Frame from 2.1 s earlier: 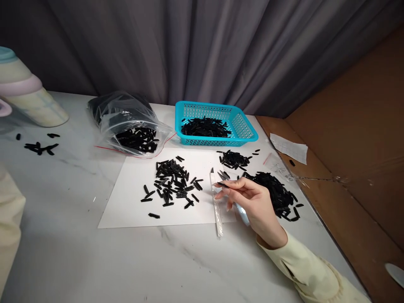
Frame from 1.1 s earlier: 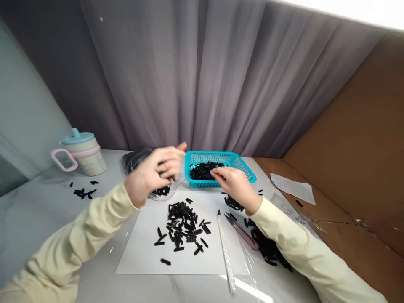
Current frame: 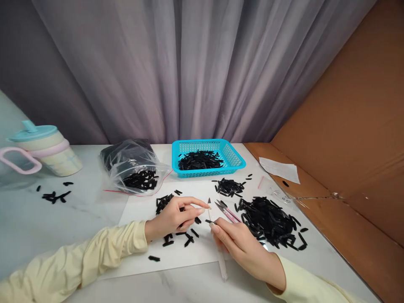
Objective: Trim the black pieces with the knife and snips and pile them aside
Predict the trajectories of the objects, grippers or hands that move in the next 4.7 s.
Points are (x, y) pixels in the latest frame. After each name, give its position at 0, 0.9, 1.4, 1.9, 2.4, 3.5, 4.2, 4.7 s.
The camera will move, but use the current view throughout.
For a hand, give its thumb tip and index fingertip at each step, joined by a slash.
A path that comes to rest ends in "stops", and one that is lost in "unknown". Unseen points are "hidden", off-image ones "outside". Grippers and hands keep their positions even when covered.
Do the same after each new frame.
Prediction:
handful of black plastic pieces: (182, 209) (185, 218) stops
left hand: (204, 210)/(210, 210) (204, 220)/(212, 219) (204, 222)/(212, 219) (202, 217)/(211, 215) (202, 214)/(208, 217) (202, 215)/(209, 214) (204, 218)/(209, 216) (204, 219)/(209, 215)
right hand: (213, 225)/(220, 245) (214, 214)/(211, 221) (215, 211)/(219, 223) (215, 210)/(217, 222) (214, 214)/(213, 223) (216, 215)/(215, 220) (214, 217)/(216, 215) (215, 217)/(217, 215)

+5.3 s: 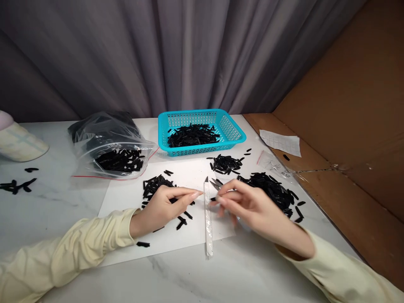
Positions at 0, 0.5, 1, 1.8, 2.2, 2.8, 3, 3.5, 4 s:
handful of black plastic pieces: (174, 199) (173, 201) (170, 204) (175, 208) (175, 204) (177, 205) (176, 206) (175, 206) (174, 203)
left hand: (197, 193)/(203, 198) (182, 171)/(200, 190) (182, 170)/(181, 204) (194, 203)/(205, 195) (193, 197)/(201, 182) (196, 201)/(202, 198) stops
right hand: (221, 198)/(225, 201) (227, 179)/(225, 182) (177, 193)/(175, 202) (205, 196)/(206, 203) (208, 193)/(200, 191) (206, 198)/(213, 195) (206, 198)/(212, 190) (207, 198)/(211, 192) (209, 193)/(204, 201)

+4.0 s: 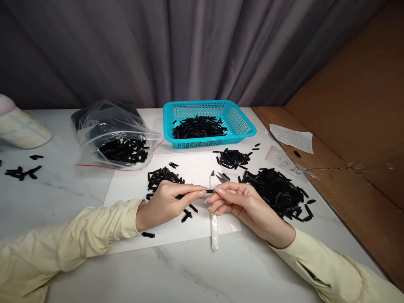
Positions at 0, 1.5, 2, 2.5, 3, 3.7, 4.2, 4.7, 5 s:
left hand: (202, 193)/(209, 192) (201, 198)/(211, 189) (201, 199)/(212, 189) (200, 199)/(214, 192) (201, 198)/(211, 187) (200, 195)/(202, 162) (195, 197)/(203, 164) (203, 202)/(212, 193) (203, 200)/(211, 194)
right hand: (217, 188)/(211, 196) (216, 195)/(210, 198) (215, 198)/(207, 195) (216, 194)/(208, 197) (215, 196)/(208, 193) (205, 141)/(200, 142) (191, 201)/(183, 197) (227, 203)/(215, 203) (221, 205)/(213, 205)

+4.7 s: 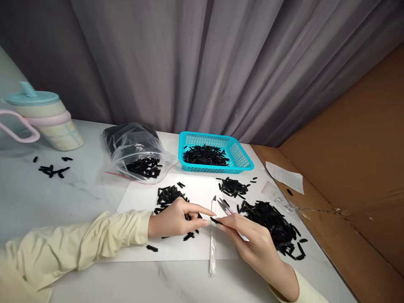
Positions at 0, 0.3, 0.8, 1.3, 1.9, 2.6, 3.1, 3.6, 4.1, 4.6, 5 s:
handful of black plastic pieces: (188, 217) (188, 217) (188, 217) (191, 222) hidden hidden hidden hidden (190, 218) (183, 210) (187, 215)
left hand: (207, 222)/(215, 215) (207, 220)/(213, 216) (207, 220)/(213, 215) (211, 229)/(216, 233) (212, 219)/(200, 233) (211, 216)/(200, 232) (212, 215)/(198, 231) (209, 218)/(211, 224) (207, 202)/(211, 217) (196, 183)/(208, 202) (204, 192)/(200, 213)
right hand: (228, 225)/(218, 224) (223, 226)/(216, 225) (218, 227)/(213, 222) (216, 230)/(213, 228) (219, 230)/(213, 222) (220, 229)/(213, 224) (220, 229)/(212, 221) (219, 227)/(213, 219) (226, 221)/(219, 213) (207, 175)/(204, 173) (197, 211)/(189, 215)

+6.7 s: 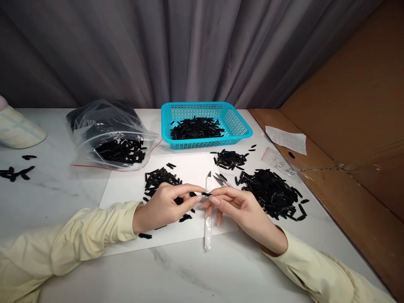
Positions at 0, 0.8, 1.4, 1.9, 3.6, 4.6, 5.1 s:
handful of black plastic pieces: (179, 200) (178, 201) (178, 204) (178, 206) (152, 192) (142, 214) (142, 219)
left hand: (199, 197)/(205, 192) (200, 197)/(206, 192) (199, 200)/(207, 196) (199, 201)/(207, 196) (171, 169)/(162, 181) (158, 207)/(173, 197) (161, 212)/(171, 204)

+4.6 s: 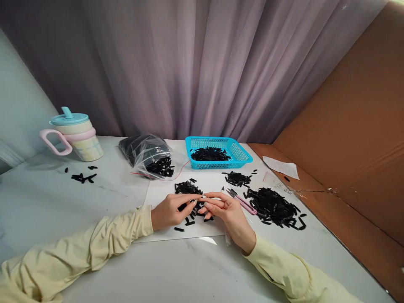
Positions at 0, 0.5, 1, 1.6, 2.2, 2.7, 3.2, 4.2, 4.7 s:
small black plastic piece: (201, 199) (198, 202) (198, 206) (202, 209) (203, 207) (204, 204) (205, 203) (202, 209) (205, 207)
left hand: (194, 202)/(203, 197) (196, 205)/(203, 200) (199, 208)/(203, 199) (198, 211)/(204, 205) (195, 208)/(204, 203) (195, 209)/(203, 203) (197, 209)/(205, 203) (195, 209)/(205, 206) (200, 208)/(204, 208)
right hand: (205, 202)/(205, 196) (203, 201)/(202, 196) (200, 204)/(198, 208) (203, 212)/(199, 209) (207, 206)/(204, 206) (208, 202)/(202, 211) (209, 201)/(203, 210) (212, 216)/(206, 219) (220, 215)/(205, 213)

